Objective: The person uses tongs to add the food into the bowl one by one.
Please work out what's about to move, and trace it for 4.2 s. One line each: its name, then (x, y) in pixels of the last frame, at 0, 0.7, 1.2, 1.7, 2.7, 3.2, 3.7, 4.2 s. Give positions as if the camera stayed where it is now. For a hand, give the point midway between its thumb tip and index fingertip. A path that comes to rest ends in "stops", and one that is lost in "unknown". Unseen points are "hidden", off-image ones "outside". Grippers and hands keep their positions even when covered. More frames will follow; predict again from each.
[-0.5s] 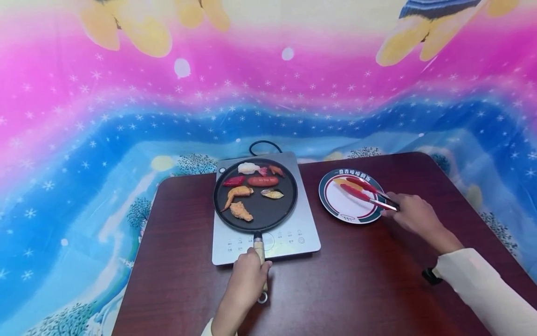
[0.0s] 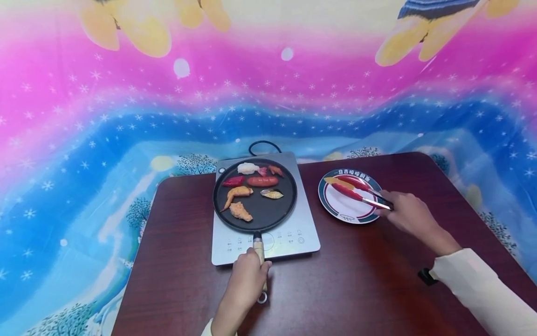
red-tipped metal tongs: (363, 194) (338, 195) (314, 201) (299, 206) (292, 211) (293, 211) (293, 209) (327, 189)
flat yellow-brown food piece: (339, 183) (314, 187) (286, 195) (272, 201) (266, 206) stops
right hand: (380, 203) (357, 204) (333, 209) (316, 215) (307, 217) (307, 216) (309, 215) (341, 199)

